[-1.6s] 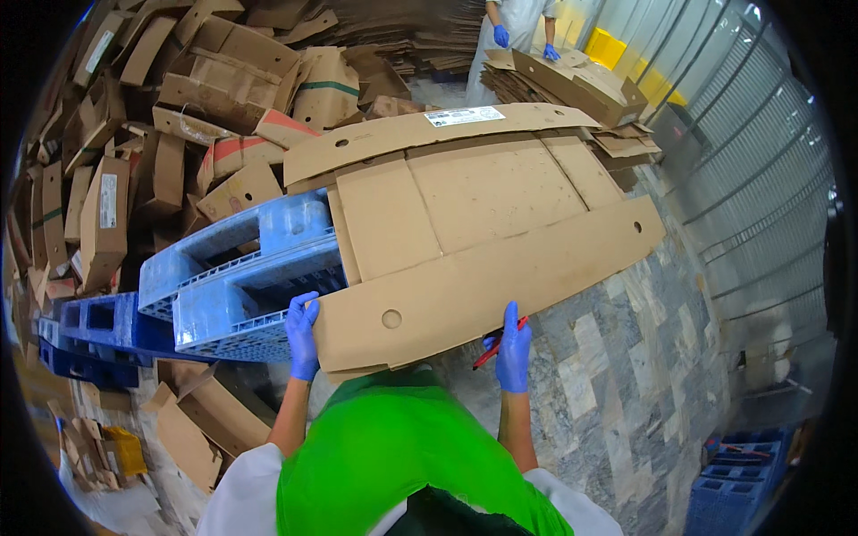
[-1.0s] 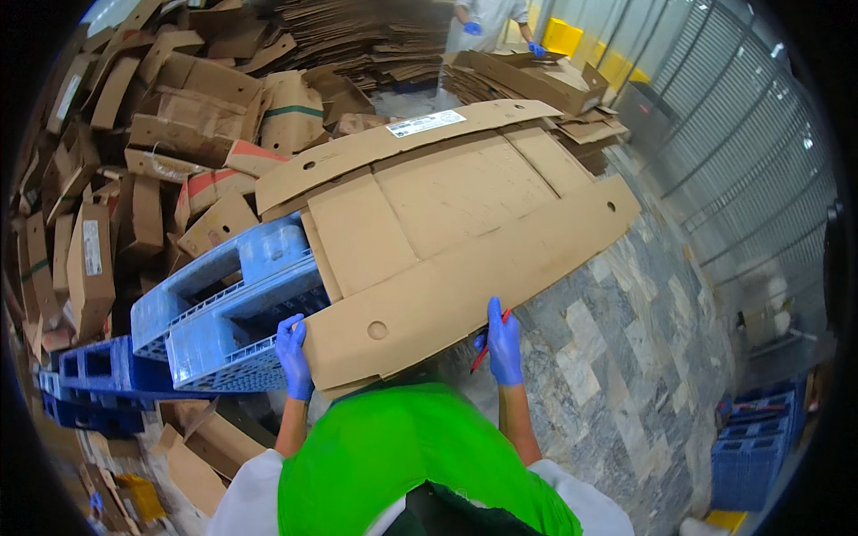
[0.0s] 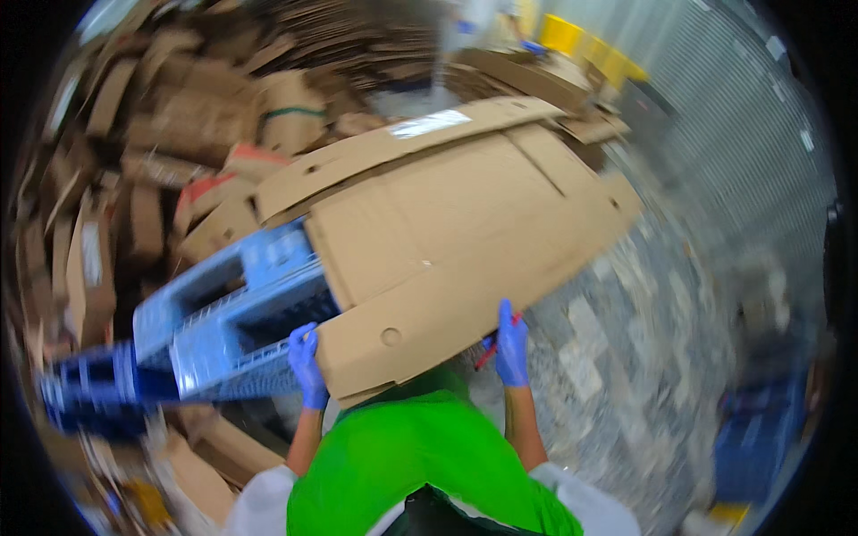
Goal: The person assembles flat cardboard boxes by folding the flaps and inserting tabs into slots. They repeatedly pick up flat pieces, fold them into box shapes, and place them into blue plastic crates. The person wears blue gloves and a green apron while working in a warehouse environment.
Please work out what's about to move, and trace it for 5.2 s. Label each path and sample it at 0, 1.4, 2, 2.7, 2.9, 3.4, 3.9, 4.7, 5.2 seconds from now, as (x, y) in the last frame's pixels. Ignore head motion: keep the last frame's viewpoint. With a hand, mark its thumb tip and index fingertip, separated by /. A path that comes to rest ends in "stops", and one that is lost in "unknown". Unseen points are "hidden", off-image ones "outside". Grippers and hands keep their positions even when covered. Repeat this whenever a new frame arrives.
flattened brown cardboard box with white label: (449, 228) hidden hidden hidden hidden hidden hidden (357, 218) (357, 218)
brown cardboard tray box with holes: hidden (82, 300) (82, 300) (78, 298) (66, 295) hidden (78, 424) (127, 390) (131, 357)
red utility knife: (495, 343) hidden (149, 277) (129, 255) (96, 258) hidden (138, 325) (264, 331) (229, 302)
right hand: (505, 303)/(490, 310) (181, 337)/(200, 333) (127, 271)/(142, 276) (112, 239)/(120, 246) (87, 240)/(90, 244) unknown

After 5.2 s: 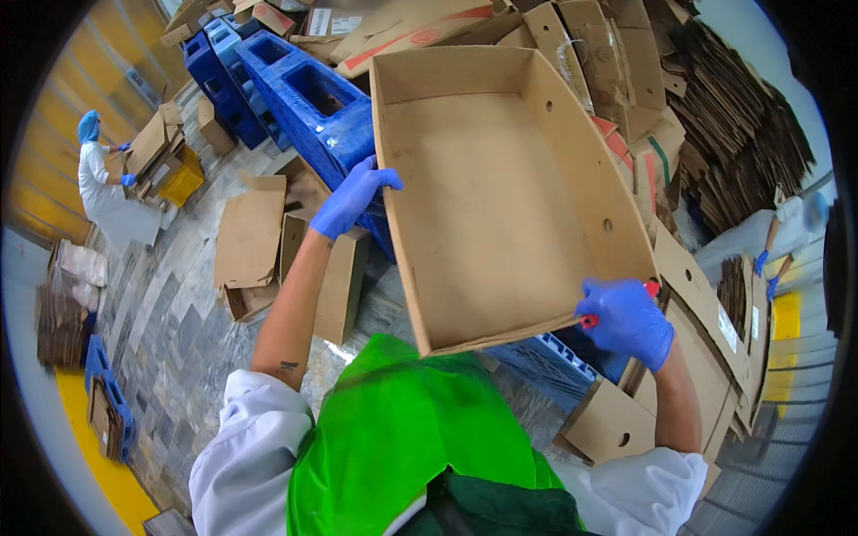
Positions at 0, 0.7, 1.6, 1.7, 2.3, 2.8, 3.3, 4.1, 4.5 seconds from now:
brown cardboard tray box with holes: (503, 208) (442, 179) (435, 137) (435, 129) (460, 148) (427, 132) (410, 120) (440, 150) (477, 153)
red utility knife: (617, 307) (465, 155) (487, 174) (483, 172) (459, 158) (459, 155) (487, 168) (492, 197) (486, 186)
left hand: (399, 182)/(403, 166) (416, 197)/(417, 175) (400, 193)/(420, 185) (427, 173)/(433, 178) (397, 152)/(398, 142) (380, 151)/(392, 142) (371, 154)/(370, 135) (412, 169)/(429, 138) (424, 212)/(404, 195)
right hand: (593, 322)/(590, 319) (463, 163)/(466, 158) (430, 159)/(443, 147) (429, 148)/(445, 139) (433, 133)/(450, 141) (436, 131)/(453, 139) (439, 140)/(458, 138) (467, 215)/(502, 173) (460, 212)/(499, 166)

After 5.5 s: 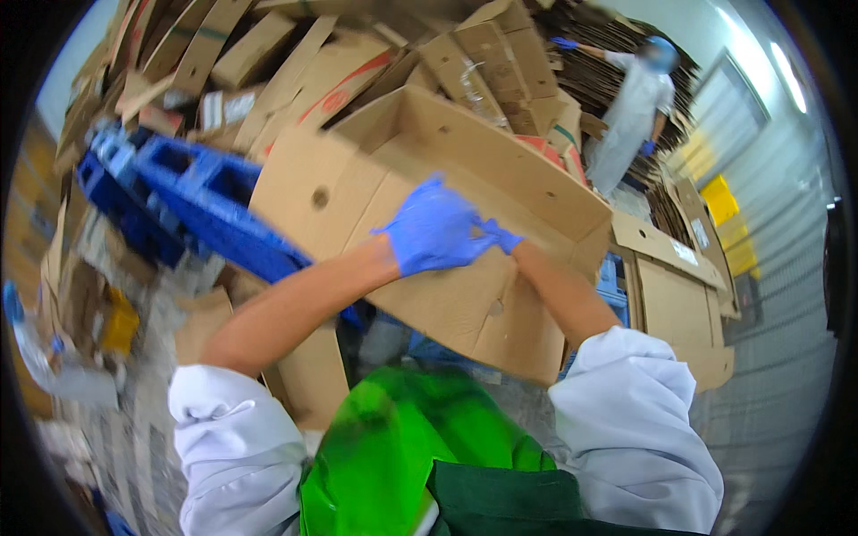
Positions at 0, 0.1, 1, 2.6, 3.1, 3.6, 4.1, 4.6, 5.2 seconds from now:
brown cardboard tray box with holes: (449, 221) (449, 237) (428, 240) (422, 189) (373, 194) (410, 234) (425, 246) (423, 244) (424, 238)
red utility knife: (505, 243) (509, 244) (573, 238) (507, 300) (514, 266) (423, 345) (383, 224) (384, 227) (376, 231)
left hand: (487, 236)/(456, 235) (469, 251)/(435, 243) (220, 288)/(201, 238) (208, 262)/(198, 235) (348, 283)/(337, 222) (289, 257)/(290, 236) (295, 223)/(306, 199) (292, 225)/(302, 201) (337, 217)/(336, 207)
right hand: (463, 255)/(467, 224) (473, 248)/(476, 224) (560, 249)/(569, 243) (497, 294)/(512, 255) (468, 281)/(490, 267) (397, 373)/(402, 353) (371, 232)/(385, 226) (359, 229)/(362, 219) (346, 235)/(351, 224)

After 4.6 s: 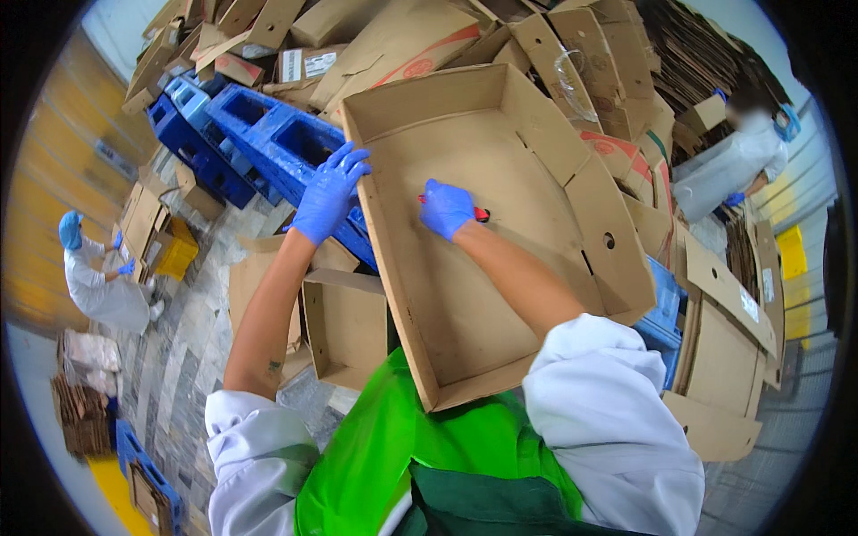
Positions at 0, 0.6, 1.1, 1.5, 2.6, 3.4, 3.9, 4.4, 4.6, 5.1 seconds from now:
brown cardboard tray box with holes: (489, 234) (490, 230) (490, 221) (477, 200) (486, 201) (478, 200) (475, 208) (453, 211) (461, 222) (460, 238)
red utility knife: (453, 208) (444, 211) (466, 215) (469, 212) (471, 215) (461, 217) (473, 206) (453, 198) (452, 196) (452, 204)
left hand: (355, 192)/(367, 170) (398, 194)/(401, 182) (414, 195)/(405, 183) (392, 174)/(386, 165) (388, 174)/(385, 164) (386, 176)/(380, 168) (408, 165)/(397, 154) (259, 159)/(275, 165) (237, 215)/(264, 208) (271, 220)/(276, 209)
right hand: (427, 206)/(432, 196) (412, 210)/(419, 199) (404, 200)/(412, 203) (407, 201)/(419, 203) (410, 197)/(426, 200) (401, 195)/(417, 203) (410, 207)/(423, 202) (414, 197)/(436, 195) (411, 195)/(435, 193) (403, 198)/(425, 210)

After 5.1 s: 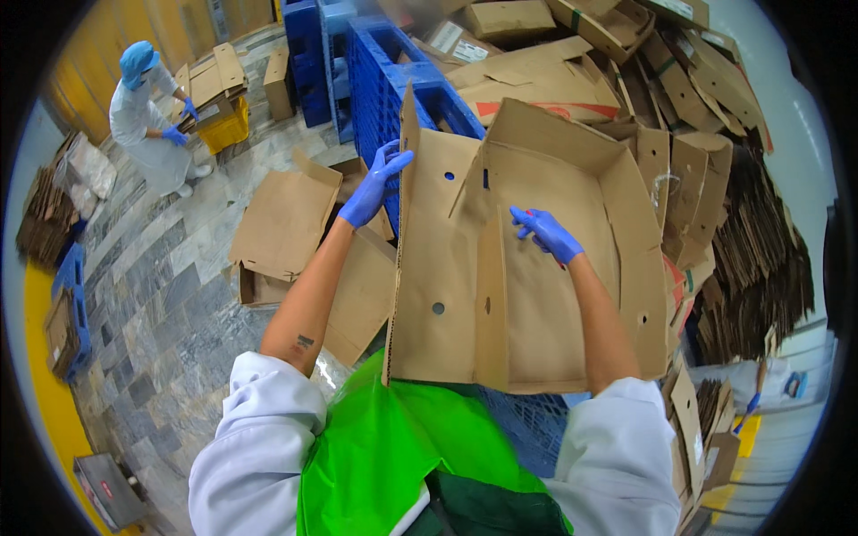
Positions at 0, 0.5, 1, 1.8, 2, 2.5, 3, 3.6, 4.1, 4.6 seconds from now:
brown cardboard tray box with holes: (543, 268) (538, 266) (537, 296) (539, 301) (529, 290) (518, 274) (518, 269) (532, 275) (539, 293) (548, 311)
red utility knife: (544, 239) (495, 368) (452, 445) (547, 257) (526, 178) (468, 103) (485, 124) (560, 157) (567, 396) (564, 441)
left hand: (409, 153)/(401, 146) (401, 158)/(399, 152) (387, 130)/(385, 138) (460, 153)/(447, 144) (443, 152)/(435, 142) (343, 163)/(344, 158) (400, 162)/(399, 145) (491, 236)/(486, 205) (480, 232)/(477, 202) (473, 241)/(479, 211)
right hand: (513, 210)/(517, 229) (464, 371)/(458, 322) (423, 447)/(395, 425) (522, 239)/(526, 223) (497, 161)/(500, 141) (462, 100)/(475, 83) (473, 119)/(481, 125) (551, 158)/(554, 158) (556, 419)/(555, 392) (552, 426)/(557, 406)

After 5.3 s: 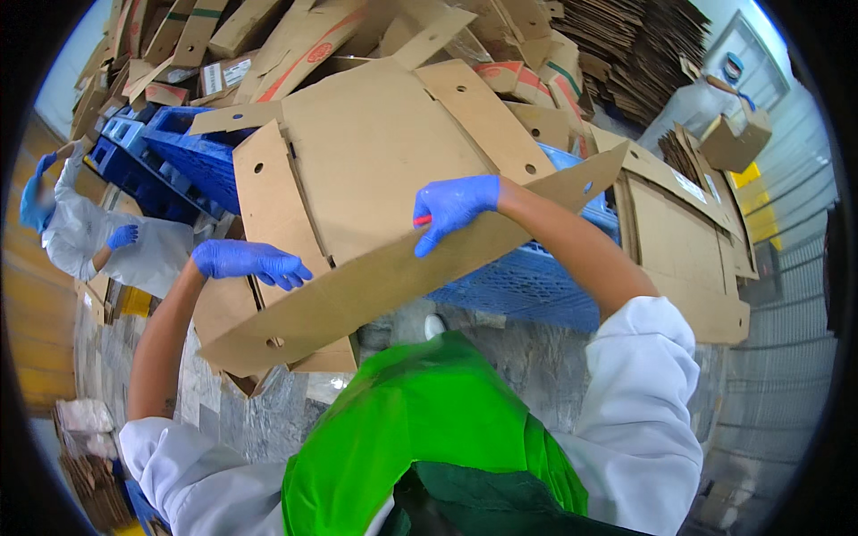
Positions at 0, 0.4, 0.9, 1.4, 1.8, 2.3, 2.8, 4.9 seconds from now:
brown cardboard tray box with holes: (382, 167) (371, 157) (371, 164) (357, 179) (366, 159) (369, 178) (348, 192) (756, 269)
red utility knife: (425, 220) (434, 196) (378, 98) (370, 62) (365, 38) (393, 115) (374, 91) (821, 212)
left hand: (299, 268)/(300, 274) (367, 294)/(337, 240) (390, 296)/(393, 259) (395, 312)/(397, 266) (393, 305)/(400, 263) (382, 298)/(388, 256) (348, 321)/(356, 283) (712, 362)/(729, 348)
right hand: (421, 255)/(446, 232) (408, 215)/(414, 207) (353, 113)/(356, 112) (342, 85)/(349, 81) (339, 53)/(347, 45) (371, 136)/(379, 128) (365, 112)/(368, 82) (809, 206)/(817, 192)

